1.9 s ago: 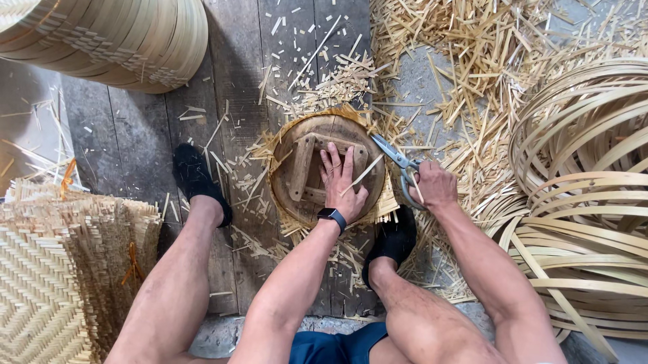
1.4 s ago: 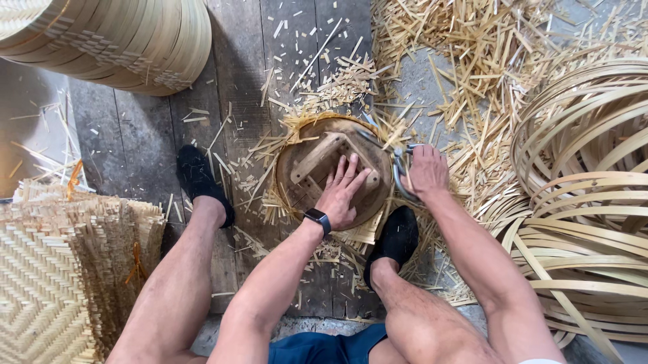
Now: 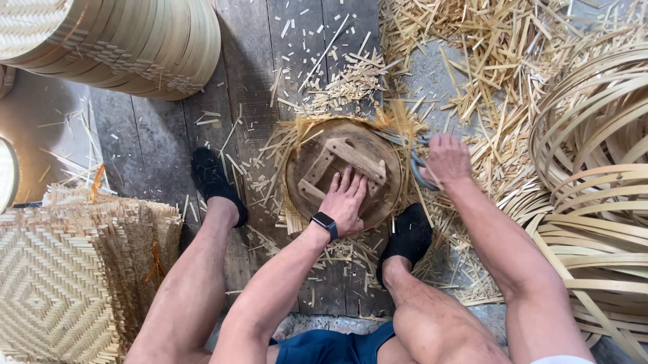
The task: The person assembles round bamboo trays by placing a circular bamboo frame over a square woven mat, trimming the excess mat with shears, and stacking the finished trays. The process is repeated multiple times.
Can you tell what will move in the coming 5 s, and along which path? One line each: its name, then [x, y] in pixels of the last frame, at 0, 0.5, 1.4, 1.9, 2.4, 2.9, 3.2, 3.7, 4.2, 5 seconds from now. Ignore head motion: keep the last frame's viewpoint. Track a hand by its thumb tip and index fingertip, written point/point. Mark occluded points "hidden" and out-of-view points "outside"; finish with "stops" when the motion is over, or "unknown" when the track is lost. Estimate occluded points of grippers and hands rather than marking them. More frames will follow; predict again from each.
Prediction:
metal shears: [413, 150] [406, 136] [403, 141] [411, 150] [409, 146] [411, 146] [413, 147] [453, 118] stops
left hand: [358, 223]/[363, 177] [344, 228]/[365, 192] [363, 216]/[363, 165] [354, 214]/[356, 171] [370, 207]/[349, 165] [353, 220]/[359, 173] [340, 224]/[361, 179] [356, 192]/[354, 179] [366, 122]/[361, 119] [297, 149]/[294, 150]
right hand: [425, 154]/[437, 149] [428, 147]/[432, 142] [433, 148]/[434, 148] [426, 149]/[438, 153] [424, 144]/[431, 149] [433, 154]/[436, 150] [423, 154]/[437, 153] [447, 134]/[459, 143] [393, 172]/[399, 173] [417, 176]/[426, 166]

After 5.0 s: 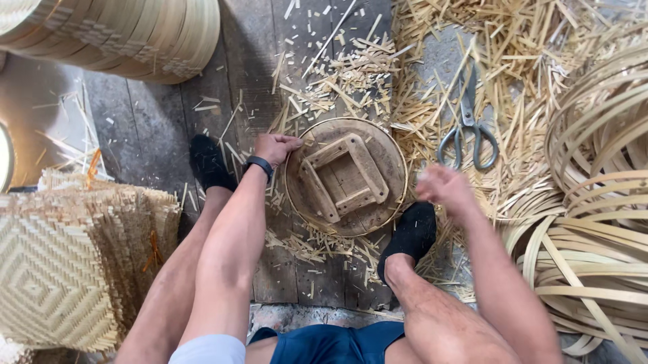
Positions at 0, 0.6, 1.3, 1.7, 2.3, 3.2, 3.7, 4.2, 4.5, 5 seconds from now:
round wooden mold with square handle: [345, 177] [349, 156] [340, 154] [369, 163] [359, 173] [319, 160] stops
round woven bamboo tray: [345, 178] [350, 157] [341, 155] [352, 144] [290, 139] [305, 72] outside outside outside hidden
left hand: [300, 141]/[298, 142] [298, 181]/[303, 189] [318, 192]/[316, 198] [322, 201]/[305, 164] [202, 120]/[229, 138] [275, 150]/[285, 136] [25, 9]/outside [47, 16]/outside [77, 63]/outside [136, 264]/[110, 266]
right hand: [424, 174]/[433, 165] [404, 176]/[406, 168] [391, 167]/[407, 151] [410, 157]/[378, 153] [402, 174]/[380, 169] [400, 197]/[403, 202] [401, 195]/[405, 201] [403, 195]/[407, 200] [405, 194]/[409, 199] [409, 185]/[411, 188]

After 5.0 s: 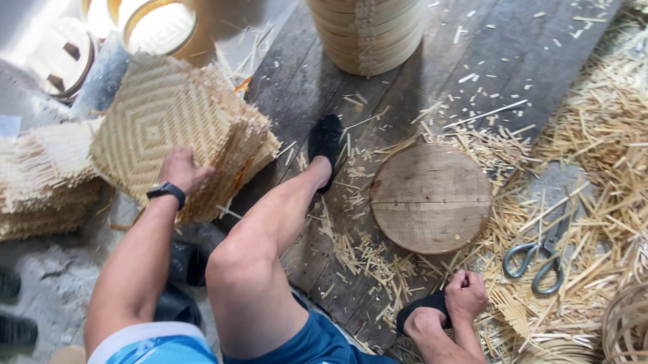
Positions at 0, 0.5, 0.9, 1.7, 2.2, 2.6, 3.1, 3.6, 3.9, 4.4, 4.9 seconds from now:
square woven bamboo mat: [157, 131] [153, 132] [160, 133] [454, 196] [438, 207] [444, 203] [448, 202] [434, 199] [433, 196] [444, 213] [444, 213]
left hand: [212, 171]/[191, 157] [204, 165]/[195, 161] [196, 154]/[197, 159] [404, 250]/[407, 244] [379, 185]/[365, 174] [380, 188]/[369, 182] [389, 198]/[380, 197] [374, 182]/[365, 172] [372, 171]/[356, 146] [378, 161]/[359, 135] [440, 192]/[435, 165]
right hand: [461, 271]/[461, 274] [461, 272]/[461, 278] [461, 269]/[460, 276] [482, 252]/[474, 252] [474, 241]/[489, 243] [415, 238]/[434, 212] [412, 242]/[431, 215] [497, 276]/[525, 265] outside outside outside

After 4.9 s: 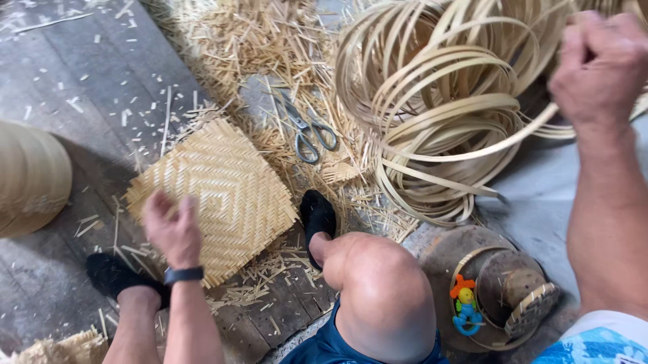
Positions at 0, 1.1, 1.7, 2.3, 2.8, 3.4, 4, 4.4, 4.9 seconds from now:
circular bamboo hoop: [506, 126] [243, 194] [224, 193] [234, 201] stops
left hand: [190, 199]/[164, 193] [125, 184]/[142, 206] [102, 204]/[120, 226] [179, 234]/[171, 228] [187, 237]/[178, 236] [190, 234]/[183, 234] [191, 235]/[182, 234] [194, 163]/[192, 157] [196, 162]/[193, 155]
right hand: [577, 53]/[569, 52] [274, 117]/[259, 115] [268, 121]/[253, 117] [275, 166]/[272, 158] [277, 169]/[276, 161] [277, 162]/[278, 157] [269, 167]/[270, 156] [237, 262]/[213, 237] [241, 254]/[220, 236]

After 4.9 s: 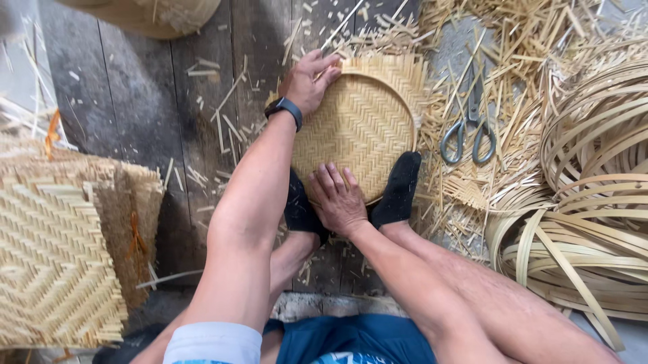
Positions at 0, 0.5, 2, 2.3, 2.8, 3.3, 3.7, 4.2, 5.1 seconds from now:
metal shears: [472, 117] [472, 117] [472, 117] [472, 117] [472, 117] [472, 117] [472, 117] [461, 128] [421, 162]
round wooden mold with square handle: hidden hidden hidden hidden [351, 156] [344, 163] [354, 170] [347, 168] [348, 159]
square woven bamboo mat: [349, 129] [348, 141] [342, 101] [335, 142] [345, 151] [341, 159] [350, 167] [341, 166] [345, 157]
circular bamboo hoop: [349, 140] [348, 140] [342, 102] [335, 145] [345, 157] [341, 163] [350, 169] [342, 168] [343, 158]
left hand: [338, 71]/[338, 59] [334, 68]/[329, 81] [243, 93]/[239, 91] [261, 121]/[264, 129] [265, 123]/[284, 124] [330, 174]/[293, 154] [337, 177]/[325, 145] [384, 158]/[338, 127] [372, 186]/[378, 140]
right hand: [318, 202]/[312, 174] [355, 75]/[357, 84] [511, 104]/[519, 112] [404, 141]/[401, 141] [445, 127]/[422, 124] [356, 160]/[360, 125] [366, 164]/[371, 131] [430, 152]/[456, 145] [424, 177]/[433, 170]

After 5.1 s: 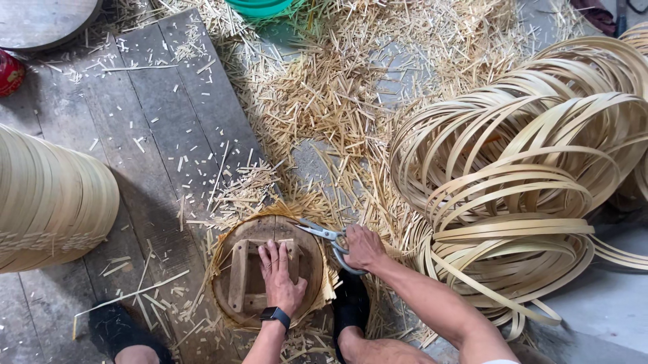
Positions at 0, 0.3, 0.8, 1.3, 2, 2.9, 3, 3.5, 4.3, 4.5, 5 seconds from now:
metal shears: [332, 238] [321, 230] [323, 230] [326, 231] [303, 233] [296, 225] [299, 225] [303, 228] [295, 226] [315, 232] [310, 227]
round wooden mold with square handle: [267, 269] [267, 270] [265, 268] [264, 275] [263, 279] [266, 279] [263, 279] [258, 280] stops
square woven bamboo mat: [268, 268] [267, 269] [266, 269] [265, 278] [263, 280] [265, 280] [263, 279] [257, 279] stops
circular bamboo hoop: [267, 270] [266, 271] [265, 270] [264, 277] [263, 281] [267, 281] [264, 280] [259, 281] stops
left hand: [302, 279]/[282, 241] [299, 281]/[282, 244] [291, 294]/[288, 252] [287, 307]/[291, 266] [300, 293]/[271, 259] [280, 320]/[282, 274] [275, 314]/[282, 272] [297, 286]/[264, 253] [277, 316]/[282, 268] [289, 283]/[258, 267] [301, 289]/[266, 261]
right hand: [346, 247]/[352, 237] [337, 238]/[343, 224] [330, 234]/[335, 227] [335, 231]/[346, 227] [324, 235]/[330, 225] [318, 228]/[324, 215] [320, 225]/[329, 220] [325, 227]/[332, 222] [314, 226]/[323, 221] [327, 231]/[337, 225] [318, 230]/[328, 217]

